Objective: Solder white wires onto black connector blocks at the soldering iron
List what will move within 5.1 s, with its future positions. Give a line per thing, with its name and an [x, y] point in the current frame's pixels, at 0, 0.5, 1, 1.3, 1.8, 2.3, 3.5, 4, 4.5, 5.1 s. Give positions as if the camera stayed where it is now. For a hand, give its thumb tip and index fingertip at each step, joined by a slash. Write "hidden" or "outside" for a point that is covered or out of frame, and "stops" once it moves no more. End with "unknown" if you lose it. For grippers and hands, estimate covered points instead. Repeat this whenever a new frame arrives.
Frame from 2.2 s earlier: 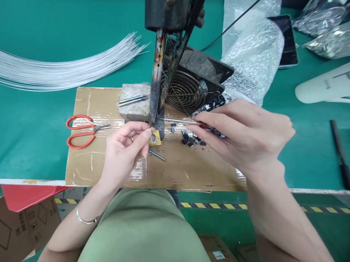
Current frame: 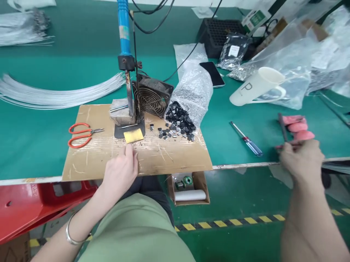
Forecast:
flat dark metal file: [284, 132] [239, 157] [145, 181] [149, 178] [148, 169] [149, 180] [147, 178] [142, 169] [148, 181] [143, 171]
metal soldering iron tip: hidden [130, 172] [138, 181] [139, 182] [142, 178] hidden [141, 180] [141, 179] [143, 184] [141, 180]
left hand: [133, 155]/[131, 155] [130, 181]/[127, 182] [139, 185]/[137, 188] [140, 180]/[140, 190] [139, 178]/[136, 199] [138, 178]/[133, 198] [139, 180]/[132, 195] [139, 181]/[130, 195] [142, 183]/[134, 197] [138, 183]/[130, 197]
right hand: [280, 142]/[275, 144] [240, 175]/[246, 161] [167, 191]/[153, 183] [170, 190]/[154, 178] [167, 183]/[149, 173] [167, 190]/[150, 179] [163, 187]/[150, 177] [161, 184]/[150, 177] [164, 189]/[151, 180] [160, 184]/[148, 173]

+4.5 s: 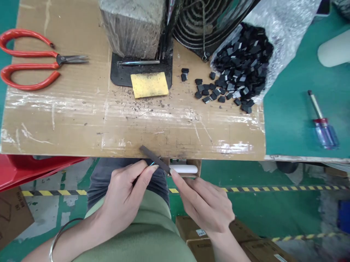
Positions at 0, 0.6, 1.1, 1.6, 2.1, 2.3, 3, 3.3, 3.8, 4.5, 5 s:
flat dark metal file: [161, 163] [156, 149] [155, 149] [163, 165] [158, 154] [160, 162] [152, 146] [152, 146] [152, 150] [154, 149] [157, 158]
metal soldering iron tip: [151, 165] [148, 160] [148, 159] [147, 162] [148, 159] [147, 163] [149, 160] [150, 159] [149, 161] [151, 160] [149, 162]
left hand: [151, 166]/[137, 186] [145, 165]/[132, 187] [146, 163]/[130, 185] [145, 165]/[132, 187] [146, 165]/[132, 187] [146, 165]/[134, 188] [147, 165]/[137, 188] [143, 165]/[143, 184] [143, 167]/[140, 186] [145, 166]/[141, 189] [144, 166]/[138, 188]
right hand: [183, 176]/[173, 166] [181, 170]/[171, 156] [181, 171]/[171, 161] [185, 175]/[172, 165] [181, 173]/[168, 164] [182, 175]/[168, 166] [176, 167]/[163, 156] [176, 167]/[164, 156] [180, 174]/[166, 161] [182, 174]/[171, 162] [183, 177]/[171, 165]

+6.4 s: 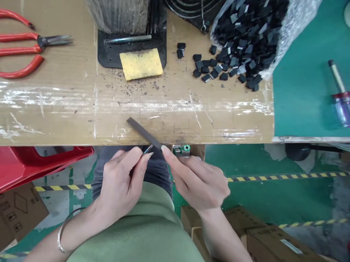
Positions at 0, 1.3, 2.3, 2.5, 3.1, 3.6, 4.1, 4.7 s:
flat dark metal file: [151, 138] [155, 144] [152, 141] [157, 150] [153, 139] [151, 140] [163, 156] [150, 135]
left hand: [143, 156]/[134, 177] [144, 156]/[139, 178] [144, 157]/[142, 175] [144, 156]/[141, 174] [142, 158]/[137, 177] [142, 157]/[137, 177] [145, 157]/[140, 177] [144, 156]/[133, 175]

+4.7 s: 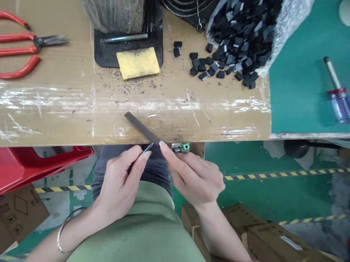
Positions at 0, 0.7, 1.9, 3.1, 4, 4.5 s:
flat dark metal file: [149, 134] [150, 135] [150, 133] [160, 154] [156, 146] [145, 132]
right hand: [178, 160]/[166, 148] [178, 160]/[165, 146] [177, 157]/[164, 147] [187, 167]/[172, 165] [179, 161]/[166, 156] [176, 157]/[161, 153]

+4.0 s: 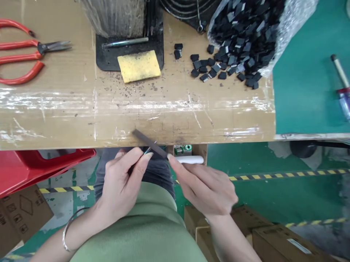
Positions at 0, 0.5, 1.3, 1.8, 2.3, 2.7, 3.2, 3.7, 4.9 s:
flat dark metal file: [156, 148] [145, 134] [146, 135] [152, 140] [150, 150] [148, 141] [160, 153] [146, 138] [143, 131]
left hand: [143, 156]/[132, 176] [144, 156]/[132, 177] [144, 157]/[137, 179] [147, 158]/[141, 178] [141, 158]/[142, 173] [141, 157]/[136, 175] [141, 157]/[135, 178] [143, 156]/[138, 179] [142, 156]/[139, 175]
right hand: [180, 163]/[167, 158] [177, 158]/[162, 155] [177, 160]/[163, 147] [176, 156]/[161, 144] [179, 169]/[167, 157] [178, 162]/[161, 157] [182, 164]/[166, 159] [177, 160]/[160, 152] [175, 159]/[161, 151]

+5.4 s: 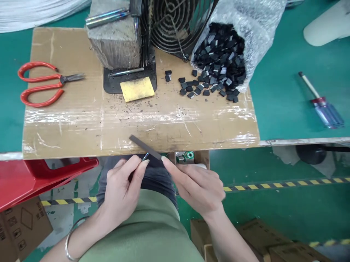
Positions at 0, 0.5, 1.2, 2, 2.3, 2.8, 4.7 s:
flat dark metal file: [151, 151] [151, 151] [151, 154] [156, 157] [152, 156] [150, 150] outside
metal soldering iron tip: [145, 156] [146, 157] [147, 161] [146, 161] [143, 159] [142, 158] [90, 2]
left hand: [141, 162]/[135, 180] [141, 163]/[136, 182] [145, 164]/[138, 183] [144, 164]/[136, 182] [141, 161]/[135, 181] [141, 163]/[130, 182] [102, 16]/[87, 15]
right hand: [177, 165]/[163, 154] [177, 164]/[161, 155] [177, 168]/[162, 157] [180, 167]/[164, 158] [178, 168]/[162, 160] [178, 166]/[163, 161] outside

